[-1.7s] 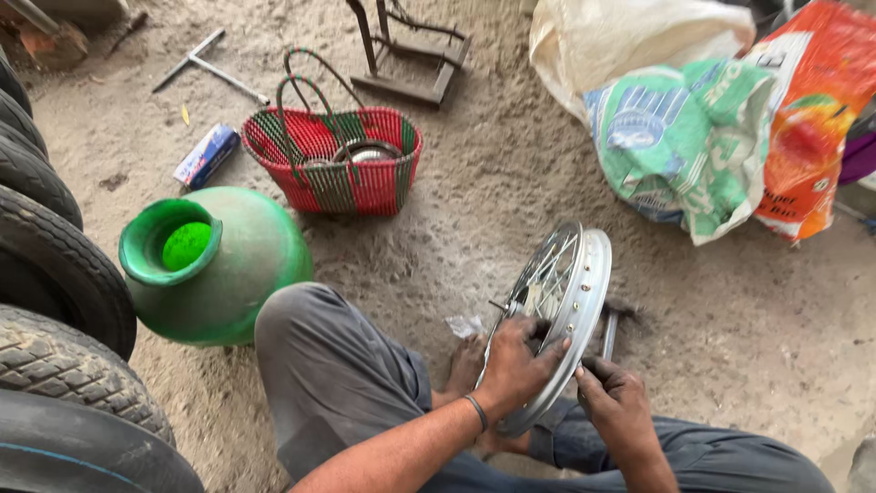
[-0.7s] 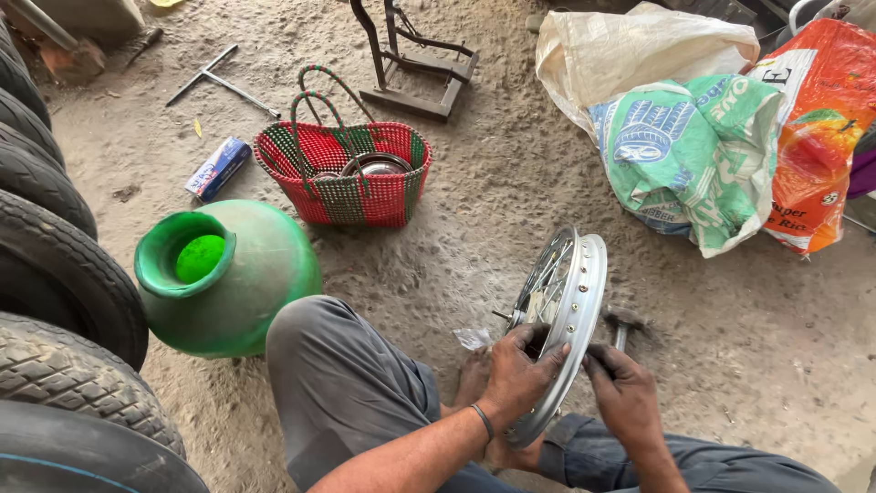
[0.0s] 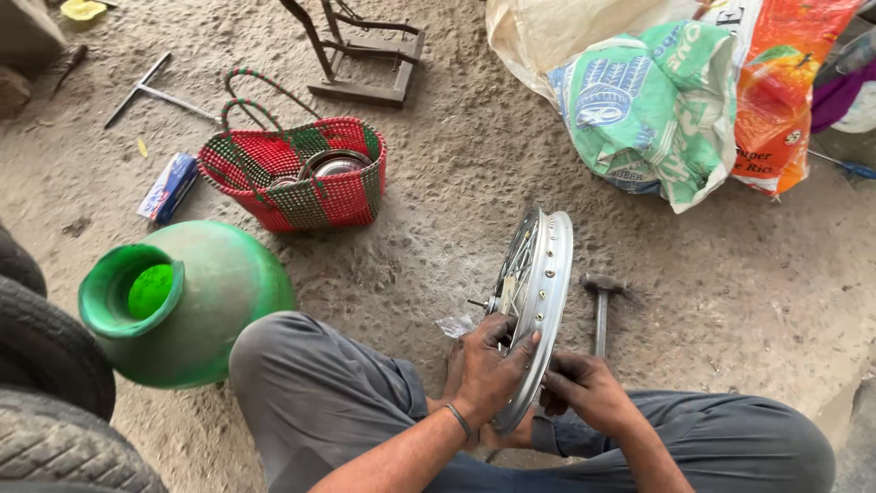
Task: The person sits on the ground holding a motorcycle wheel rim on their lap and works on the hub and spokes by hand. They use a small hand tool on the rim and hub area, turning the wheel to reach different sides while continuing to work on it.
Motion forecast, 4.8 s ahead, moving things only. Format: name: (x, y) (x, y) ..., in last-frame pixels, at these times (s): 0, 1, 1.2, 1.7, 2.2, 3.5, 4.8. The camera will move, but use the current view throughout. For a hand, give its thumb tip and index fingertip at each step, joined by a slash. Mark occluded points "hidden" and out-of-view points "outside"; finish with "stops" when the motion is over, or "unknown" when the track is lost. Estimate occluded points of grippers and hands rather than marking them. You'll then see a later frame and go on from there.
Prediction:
small metal spoke wrench: (576, 333) (566, 332) (578, 304) (573, 321) hidden (546, 350) hidden
left hand: (536, 335)/(523, 335) (537, 332)/(528, 320) (538, 333)/(533, 326) (537, 332)/(532, 331) (527, 323)/(516, 321) (510, 351)/(512, 345) (520, 350)/(520, 343)
right hand: (545, 373)/(541, 378) (570, 335)/(563, 323) (584, 306)/(580, 286) (564, 331)/(566, 309) (540, 345)/(550, 352) (540, 352)/(537, 342) (536, 372)/(533, 363)

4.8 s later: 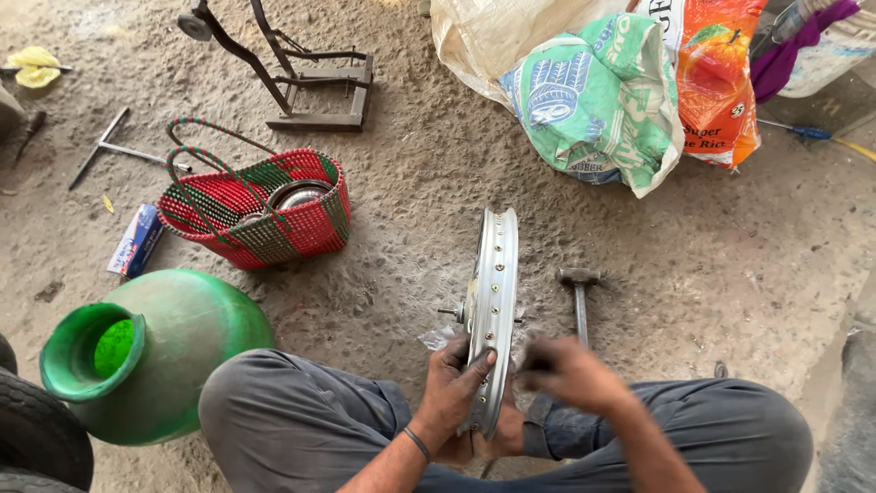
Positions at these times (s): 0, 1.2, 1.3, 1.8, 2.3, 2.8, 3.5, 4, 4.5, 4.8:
small metal spoke wrench: hidden hidden (540, 307) hidden hidden hidden (545, 358) (538, 345) (529, 349) (523, 352)
left hand: (495, 355)/(495, 348) (504, 337)/(504, 332) (504, 336)/(506, 328) (507, 331)/(506, 329) (509, 332)/(501, 337) (503, 332)/(503, 328) (507, 348)/(496, 335) (508, 335)/(512, 328) (503, 316)/(504, 316) (497, 311)/(498, 319)
right hand: (516, 375)/(513, 366) (526, 311)/(514, 304) (527, 317)/(519, 314) (539, 317)/(533, 319) (540, 363)/(541, 371) (535, 326)/(528, 324) (548, 358)/(544, 352) (539, 339)/(534, 337) (533, 299)/(541, 293) (516, 361)/(543, 369)

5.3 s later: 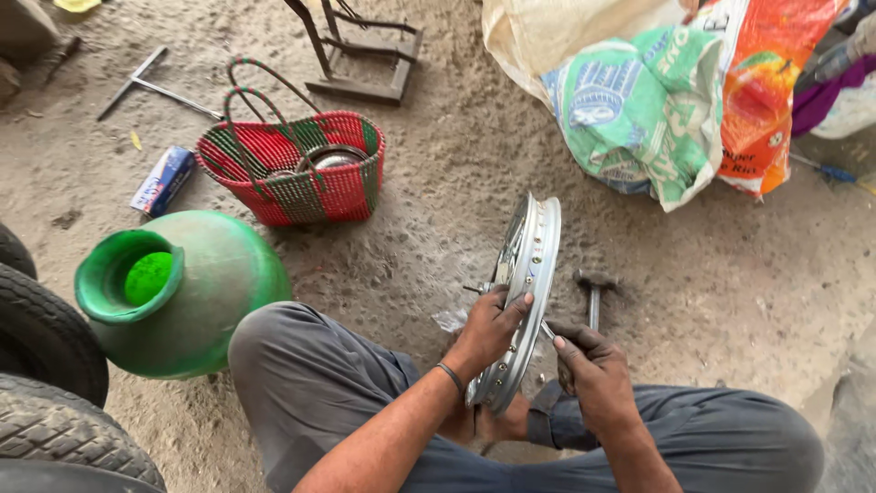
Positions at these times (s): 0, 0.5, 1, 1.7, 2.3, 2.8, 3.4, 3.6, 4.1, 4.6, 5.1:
small metal spoke wrench: (550, 333) (557, 320) (563, 309) (540, 351) (562, 342) (569, 297) (570, 290) (571, 288) (572, 283) (572, 298) (564, 314)
left hand: (530, 298)/(529, 306) (535, 306)/(537, 305) (531, 306)/(530, 301) (530, 298)/(526, 303) (524, 324)/(513, 304) (523, 320)/(518, 312) (531, 311)/(521, 306) stops
right hand: (557, 343)/(546, 327) (565, 281)/(556, 279) (552, 315)/(573, 305) (532, 356)/(543, 347) (579, 344)/(572, 337) (560, 307)/(556, 288) (545, 338)/(537, 322) (533, 360)/(527, 347) (572, 292)/(566, 275) (565, 306)/(559, 293) (540, 332)/(525, 340)

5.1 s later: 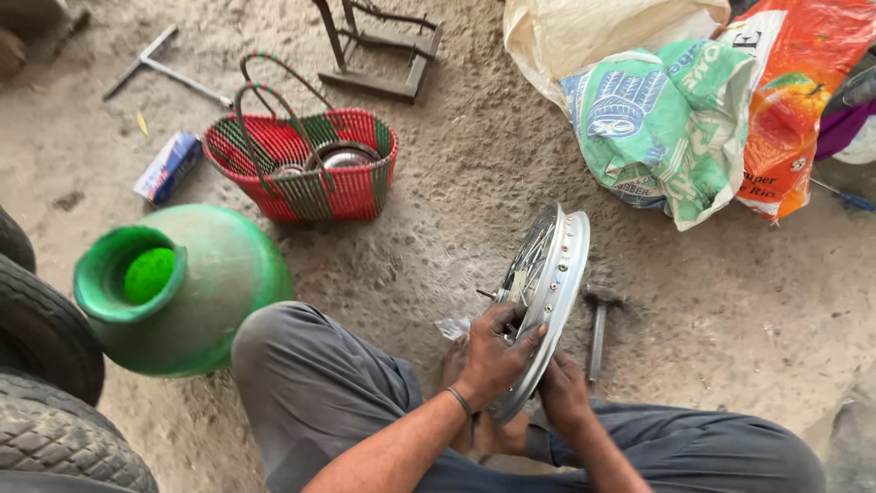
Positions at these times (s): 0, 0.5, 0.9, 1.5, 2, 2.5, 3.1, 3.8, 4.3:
silver spoked motorcycle wheel rim: (541, 312) (537, 312) (538, 311) (538, 311) (537, 310) (539, 311) (535, 313) (534, 312) (528, 337)
small metal spoke wrench: (572, 334) (563, 347) (566, 340) (555, 365) hidden hidden (563, 341) (555, 353) hidden
left hand: (545, 329)/(530, 317) (528, 351)/(521, 331) (529, 349)/(524, 331) (532, 351)/(535, 336) (532, 352)/(533, 332) (531, 352)/(532, 334) (528, 350)/(529, 341) (538, 337)/(526, 357) (545, 332)/(530, 335)
right hand: (545, 349)/(528, 355) (554, 351)/(554, 341) (562, 345)/(560, 334) (559, 367)/(560, 361) (547, 362)/(544, 347) (528, 371)/(520, 354) (564, 353)/(570, 341) (558, 357)/(558, 352) (561, 344)/(549, 340)

